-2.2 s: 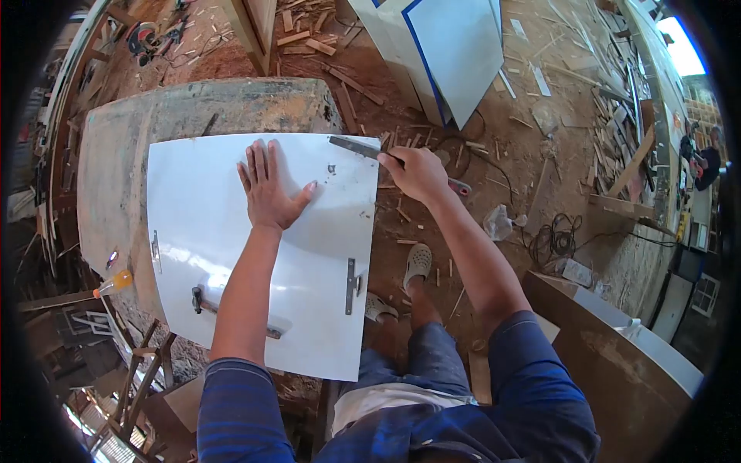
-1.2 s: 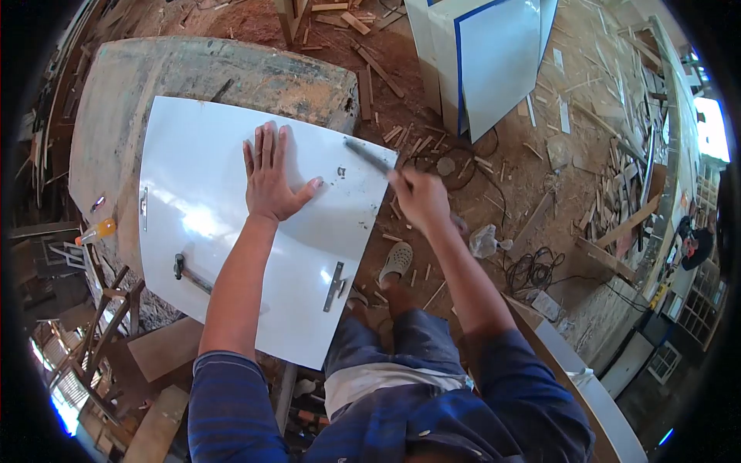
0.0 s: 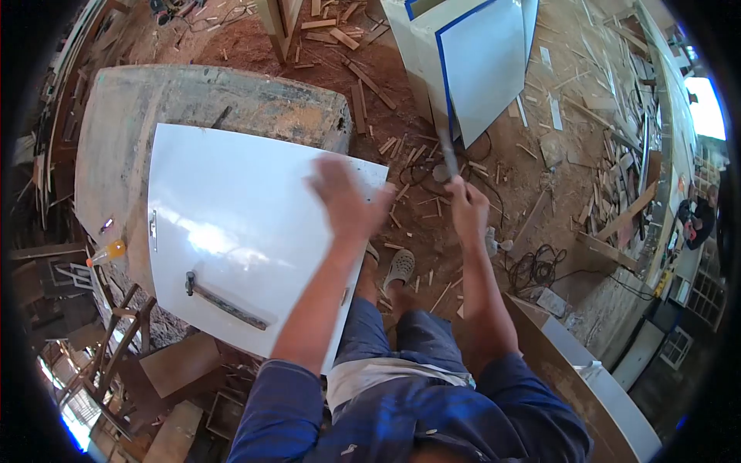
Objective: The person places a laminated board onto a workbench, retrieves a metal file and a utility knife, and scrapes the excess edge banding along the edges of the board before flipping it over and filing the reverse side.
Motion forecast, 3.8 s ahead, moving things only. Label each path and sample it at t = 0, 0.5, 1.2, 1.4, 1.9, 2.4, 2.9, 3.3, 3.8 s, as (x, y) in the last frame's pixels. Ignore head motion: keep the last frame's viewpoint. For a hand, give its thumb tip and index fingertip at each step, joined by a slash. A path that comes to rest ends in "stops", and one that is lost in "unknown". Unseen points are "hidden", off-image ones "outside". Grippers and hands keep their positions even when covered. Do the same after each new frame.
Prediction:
flat metal file with red handle: (452, 166) (401, 207) (383, 174) (384, 183) (418, 141) (452, 223) (388, 229) (371, 214) (390, 223)
left hand: (388, 187)/(333, 156) (300, 186)/(272, 162) (281, 184)/(245, 154) (281, 185)/(246, 156) (281, 183)/(246, 155) (391, 171)/(394, 154) (281, 196)/(252, 173) stops
right hand: (457, 179)/(449, 191) (411, 213)/(419, 225) (385, 179)/(400, 193) (386, 189)/(401, 204) (420, 150)/(422, 170) (456, 231)/(450, 252) (395, 235)/(398, 248) (376, 222)/(383, 232) (387, 230)/(392, 244)

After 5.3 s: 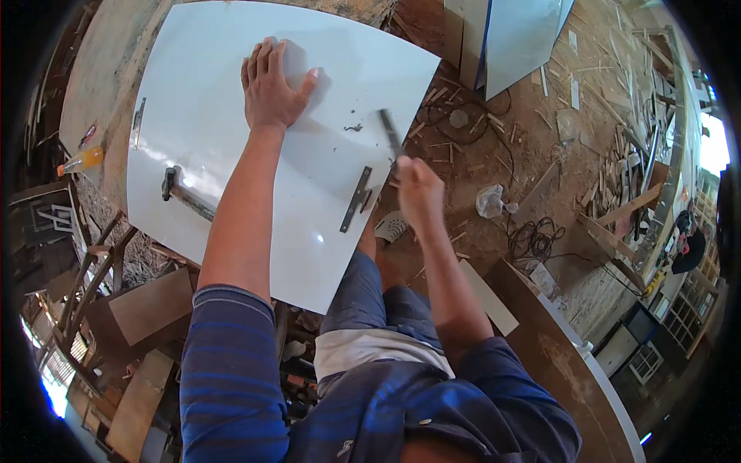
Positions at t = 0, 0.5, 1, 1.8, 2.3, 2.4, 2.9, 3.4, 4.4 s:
flat metal file with red handle: (397, 149) (387, 163) (393, 175) (393, 170) (422, 89) (423, 85) (414, 110) (431, 63) (424, 84)
right hand: (404, 159)/(406, 174) (392, 170)/(394, 186) (398, 182)/(399, 194) (402, 163)/(413, 178) (428, 96)/(433, 118) (428, 91)/(432, 115) (422, 111)/(428, 131) (439, 74)/(441, 95) (431, 84)/(435, 104)

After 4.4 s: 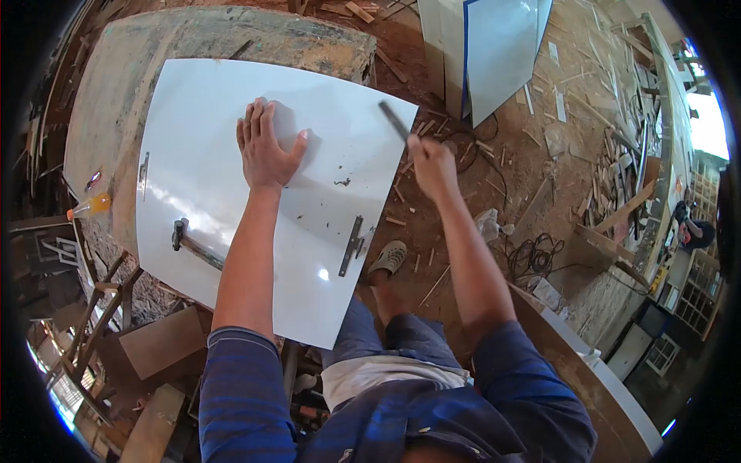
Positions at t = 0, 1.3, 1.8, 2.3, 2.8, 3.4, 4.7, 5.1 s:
flat metal file with red handle: (405, 134) (444, 105) (449, 137) (489, 121) (435, 110) (425, 106) (415, 102) (413, 99)
left hand: (300, 132)/(270, 103) (303, 133)/(273, 104) (301, 130)/(271, 100) (469, 169)/(441, 135) (371, 77)/(332, 44) (388, 87)/(327, 41) (378, 85)/(330, 43) (380, 78)/(332, 40)
right hand: (411, 134)/(417, 151) (437, 105)/(433, 118) (459, 142)/(453, 133) (495, 125)/(485, 123) (448, 115)/(431, 104) (436, 107)/(421, 102) (426, 105)/(412, 100) (424, 99)/(408, 94)

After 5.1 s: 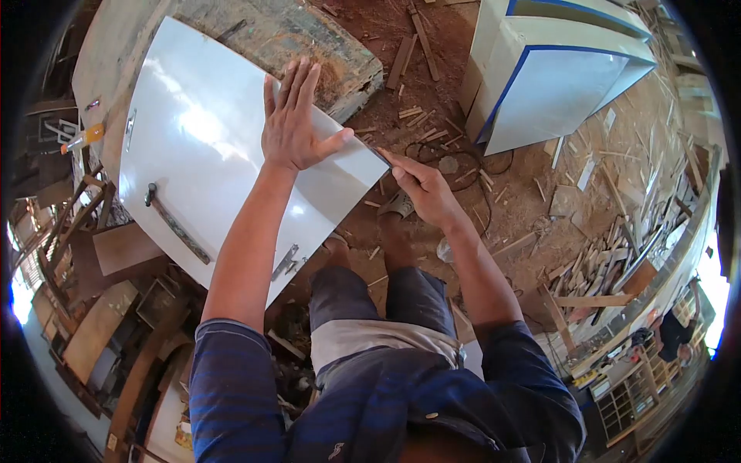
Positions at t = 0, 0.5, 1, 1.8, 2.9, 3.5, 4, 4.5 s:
flat metal file with red handle: (384, 161) (382, 147) (384, 145) (388, 144) (400, 139) (385, 150) (384, 148) (426, 151)
right hand: (394, 168)/(384, 150) (394, 159)/(381, 142) (396, 155)/(382, 139) (396, 151)/(385, 132) (409, 145)/(397, 149) (398, 154)/(392, 155) (397, 154)/(393, 160) (394, 150)/(392, 145)

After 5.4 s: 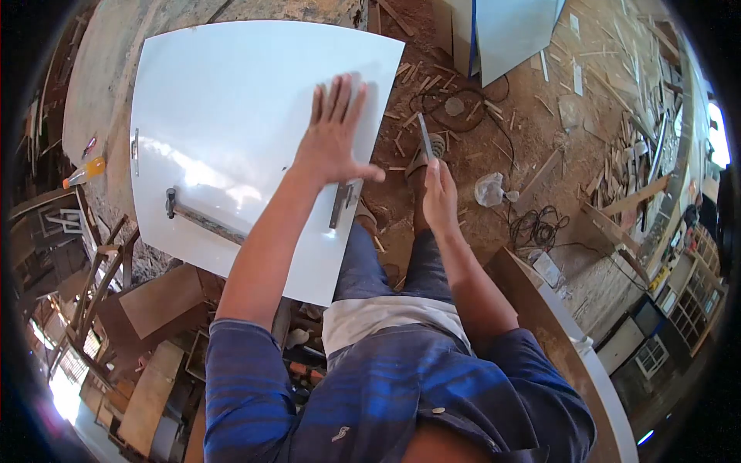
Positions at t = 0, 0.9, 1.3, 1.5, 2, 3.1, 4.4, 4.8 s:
flat metal file with red handle: (428, 150) (361, 172) (368, 175) (357, 173) (358, 175) (404, 175) (359, 190) (357, 191)
left hand: (384, 170)/(360, 84) (308, 171)/(260, 124) (307, 171)/(260, 123) unknown
right hand: (425, 162)/(427, 157) (364, 183)/(369, 192) (368, 184)/(372, 195) (362, 184)/(368, 194) (367, 183)/(369, 194) (395, 185)/(391, 189) (363, 196)/(366, 197) (359, 195)/(364, 199)

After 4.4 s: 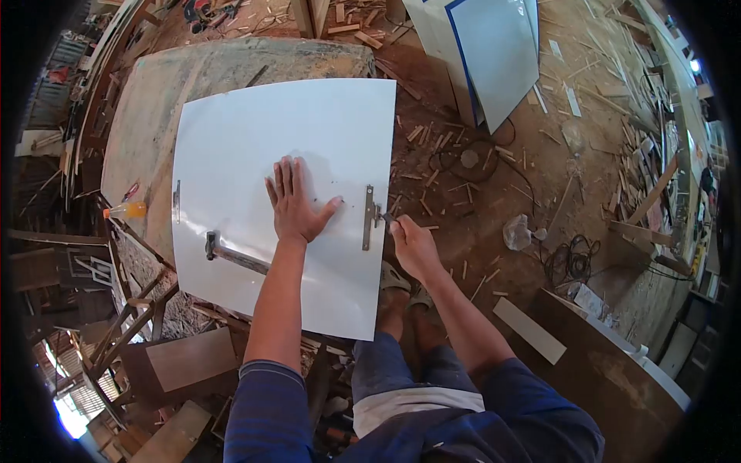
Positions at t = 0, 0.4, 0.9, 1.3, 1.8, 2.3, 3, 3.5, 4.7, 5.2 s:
flat metal file with red handle: (389, 220) (387, 221) (381, 222) (383, 239) (384, 225) (383, 249) (421, 331) (391, 303) (378, 280) (376, 269)
right hand: (393, 223)/(396, 227) (390, 223)/(394, 230) (386, 228)/(391, 233) (386, 239)/(392, 244) (386, 229)/(393, 231) (380, 253)/(391, 254) (426, 338)/(426, 344) (391, 296)/(415, 290) (382, 287)/(401, 276) (381, 274)/(403, 261)

